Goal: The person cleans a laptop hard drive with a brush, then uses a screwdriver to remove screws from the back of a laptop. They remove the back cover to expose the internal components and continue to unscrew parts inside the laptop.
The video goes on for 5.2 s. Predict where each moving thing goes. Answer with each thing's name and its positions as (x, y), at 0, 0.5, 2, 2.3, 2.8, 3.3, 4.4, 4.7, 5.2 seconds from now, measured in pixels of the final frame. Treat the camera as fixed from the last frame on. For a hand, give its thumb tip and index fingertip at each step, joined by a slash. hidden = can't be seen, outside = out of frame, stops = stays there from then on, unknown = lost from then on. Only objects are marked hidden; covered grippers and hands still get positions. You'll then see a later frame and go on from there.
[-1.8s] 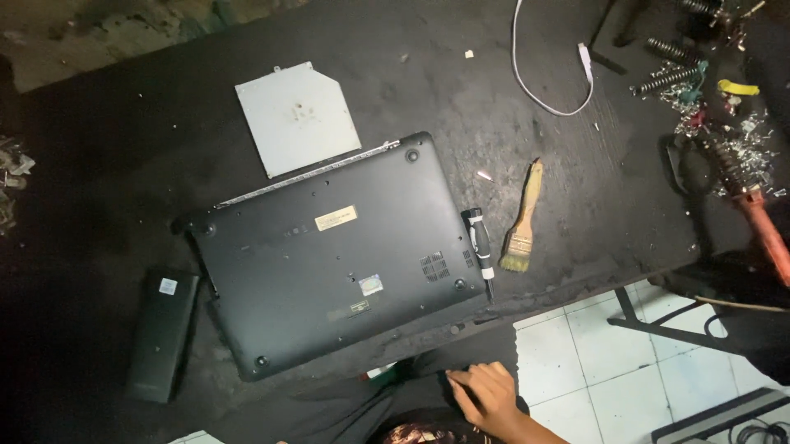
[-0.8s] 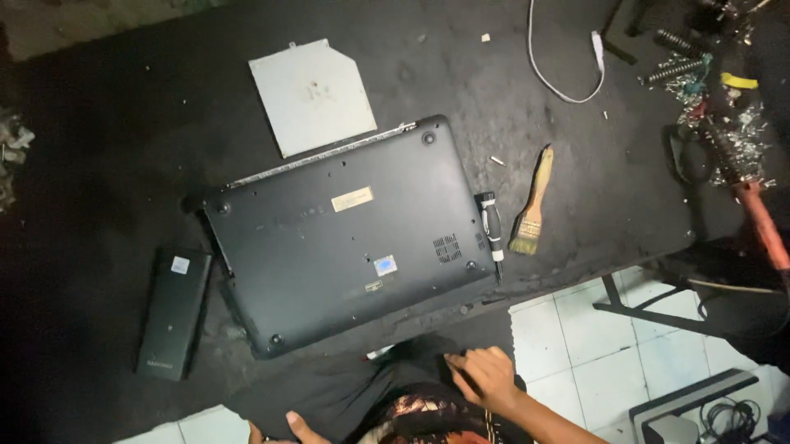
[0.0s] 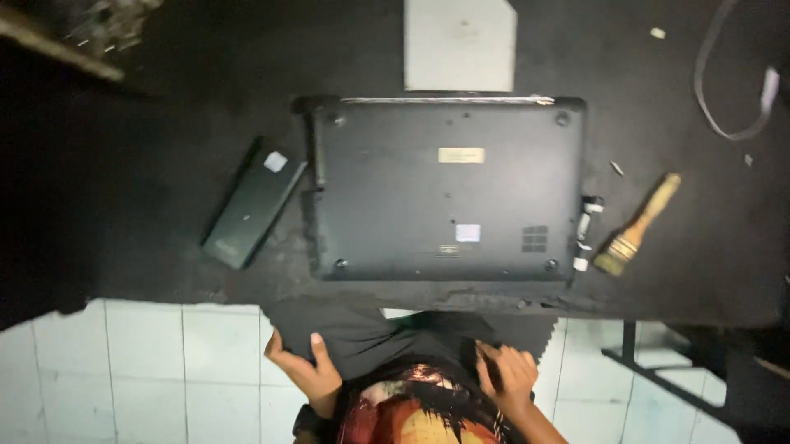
silver laptop disc drive: (459, 42) (459, 42) (459, 42) (459, 42) (459, 42) (459, 42) (482, 2) (455, 166) (457, 253)
wooden-handled paintbrush: (636, 227) (636, 227) (636, 227) (636, 227) (636, 227) (636, 227) (683, 224) (624, 317) (529, 221)
left hand: (310, 337)/(279, 332) (309, 339)/(275, 332) (308, 334)/(277, 335) (306, 335)/(282, 336) (308, 337)/(278, 333) (245, 332)/(247, 320) (470, 31)/outside (397, 191)/(398, 130) (459, 324)/(415, 205)
right hand: (480, 352)/(479, 346) (480, 350)/(479, 348) (475, 350)/(476, 343) (477, 351)/(475, 345) (475, 350)/(474, 345) (545, 349)/(542, 349) (675, 234)/(661, 242) (611, 320)/(604, 301) (481, 250)/(497, 242)

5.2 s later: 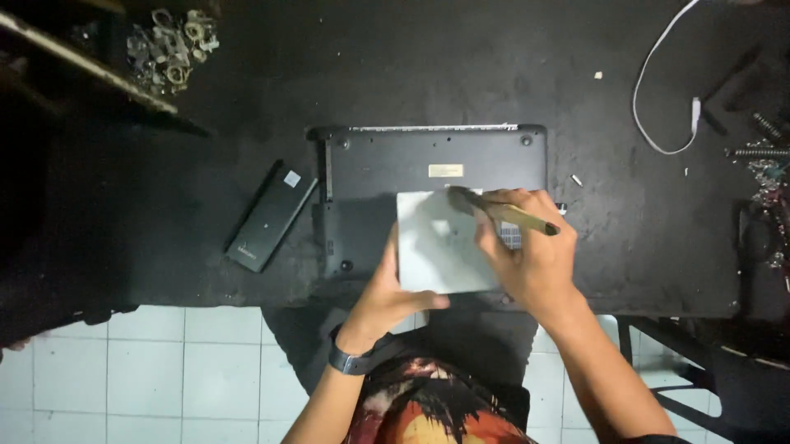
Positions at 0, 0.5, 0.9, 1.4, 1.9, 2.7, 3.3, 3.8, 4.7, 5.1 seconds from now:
silver laptop disc drive: (444, 242) (430, 232) (421, 210) (438, 206) (442, 204) (430, 201) (448, 201) (475, 214) (443, 213) (447, 212)
wooden-handled paintbrush: (500, 211) (478, 204) (504, 196) (536, 186) (525, 164) (527, 188) (484, 259) (484, 273) (536, 212) (467, 268)
left hand: (446, 292)/(410, 207) (441, 256)/(417, 238) (423, 220)/(425, 203) (438, 222)/(443, 194) (441, 219)/(427, 191) (423, 224)/(409, 209) (429, 226)/(434, 208) (466, 255)/(448, 222) (448, 237)/(432, 234) (436, 232)/(424, 219)
right hand: (464, 237)/(475, 228) (449, 209)/(458, 213) (417, 281)/(433, 268) (486, 219)/(492, 205) (475, 199)/(497, 187) (472, 200)/(487, 208) (484, 219)/(488, 214) (477, 248)/(494, 244) (492, 223)/(506, 222) (465, 261)/(471, 261)

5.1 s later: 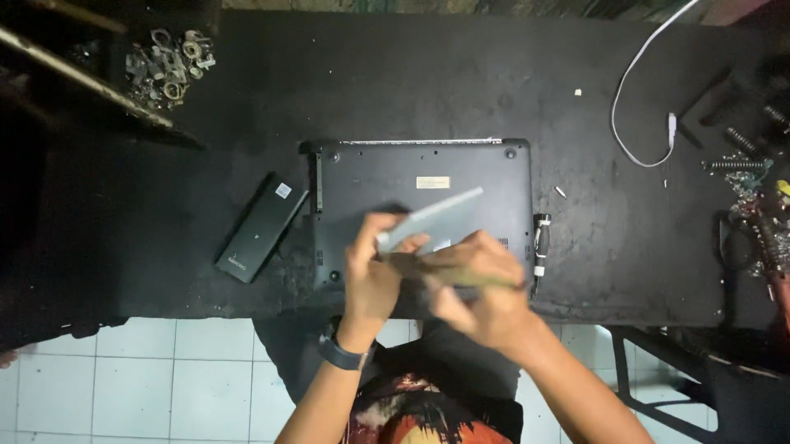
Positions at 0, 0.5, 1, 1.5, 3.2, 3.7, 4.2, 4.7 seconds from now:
silver laptop disc drive: (432, 220) (413, 262) (411, 254) (421, 265) (393, 247) (393, 251) (410, 248) (419, 283)
wooden-handled paintbrush: (452, 274) (504, 248) (498, 227) (477, 267) (566, 280) (535, 284) (576, 311) (579, 257)
left hand: (421, 239)/(410, 226) (394, 225)/(414, 197) (358, 236)/(405, 222) (380, 252)/(423, 242) (336, 235)/(393, 201) (347, 252)/(380, 213) (351, 239)/(386, 194) (383, 243)/(404, 218)
right hand: (449, 266)/(455, 267) (493, 247)/(490, 242) (467, 233)/(474, 227) (458, 252)/(464, 249) (525, 268)/(535, 261) (510, 287)/(517, 292) (554, 313)/(559, 307) (574, 251)/(564, 246)

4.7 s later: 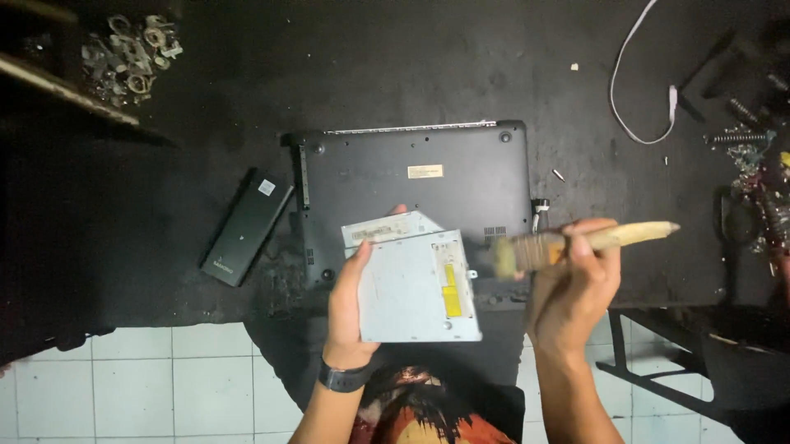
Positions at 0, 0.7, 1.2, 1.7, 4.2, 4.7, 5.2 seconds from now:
silver laptop disc drive: (412, 280) (395, 285) (382, 291) (455, 243) outside outside (413, 55)
wooden-handled paintbrush: (580, 243) (624, 214) (549, 191) stops
left hand: (371, 239)/(393, 211) (350, 261)/(386, 236) (313, 289)/(357, 256) (344, 324)/(368, 301) unknown
right hand: (575, 237)/(563, 232) (606, 216)/(600, 219) (547, 229)/(546, 220) (492, 240)/(496, 220) outside outside (437, 54)/(444, 68)

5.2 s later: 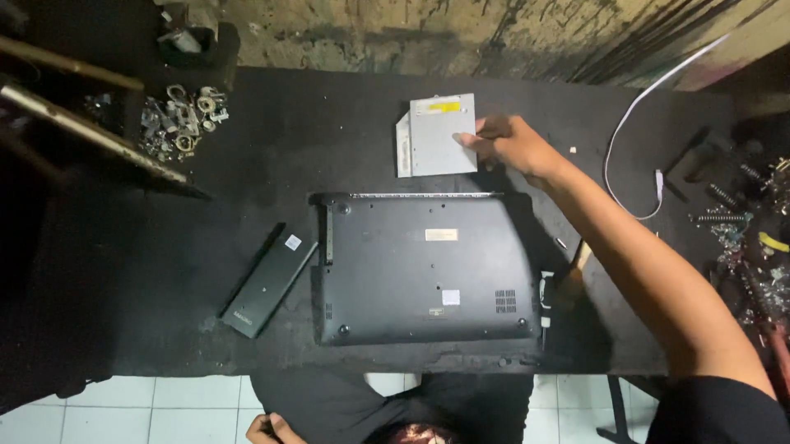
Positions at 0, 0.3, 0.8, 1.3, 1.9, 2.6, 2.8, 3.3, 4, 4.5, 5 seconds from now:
black and white screwdriver: (546, 302) (546, 302) (546, 302) (546, 302) (605, 271) (563, 186) (560, 183) (552, 187) (569, 192) (565, 190) (562, 187)
right hand: (460, 138)/(464, 149) (464, 157)/(488, 165) (531, 269)/(548, 256) (549, 311)/(565, 264) (588, 280)/(631, 242) (551, 195)/(594, 164) (544, 198)/(594, 173) (529, 196)/(585, 177) (544, 196)/(609, 188) (544, 195)/(609, 184) (538, 195)/(604, 180)

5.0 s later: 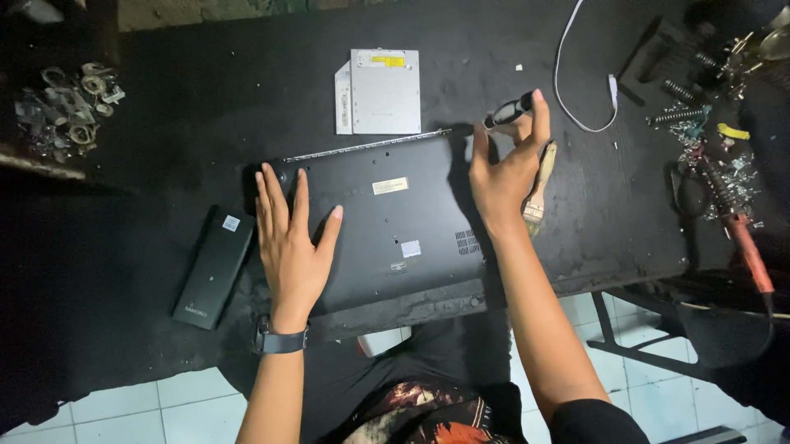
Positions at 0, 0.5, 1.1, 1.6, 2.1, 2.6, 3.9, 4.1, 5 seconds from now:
black and white screwdriver: (506, 113) (501, 119) (504, 118) (500, 122) (484, 124) (410, 124) (392, 136) stops
right hand: (482, 127)/(544, 96) (481, 129)/(529, 100) (488, 129)/(540, 99) (485, 132)/(529, 103) (469, 132)/(524, 105) (401, 143)/(434, 101) (381, 154)/(404, 117) stops

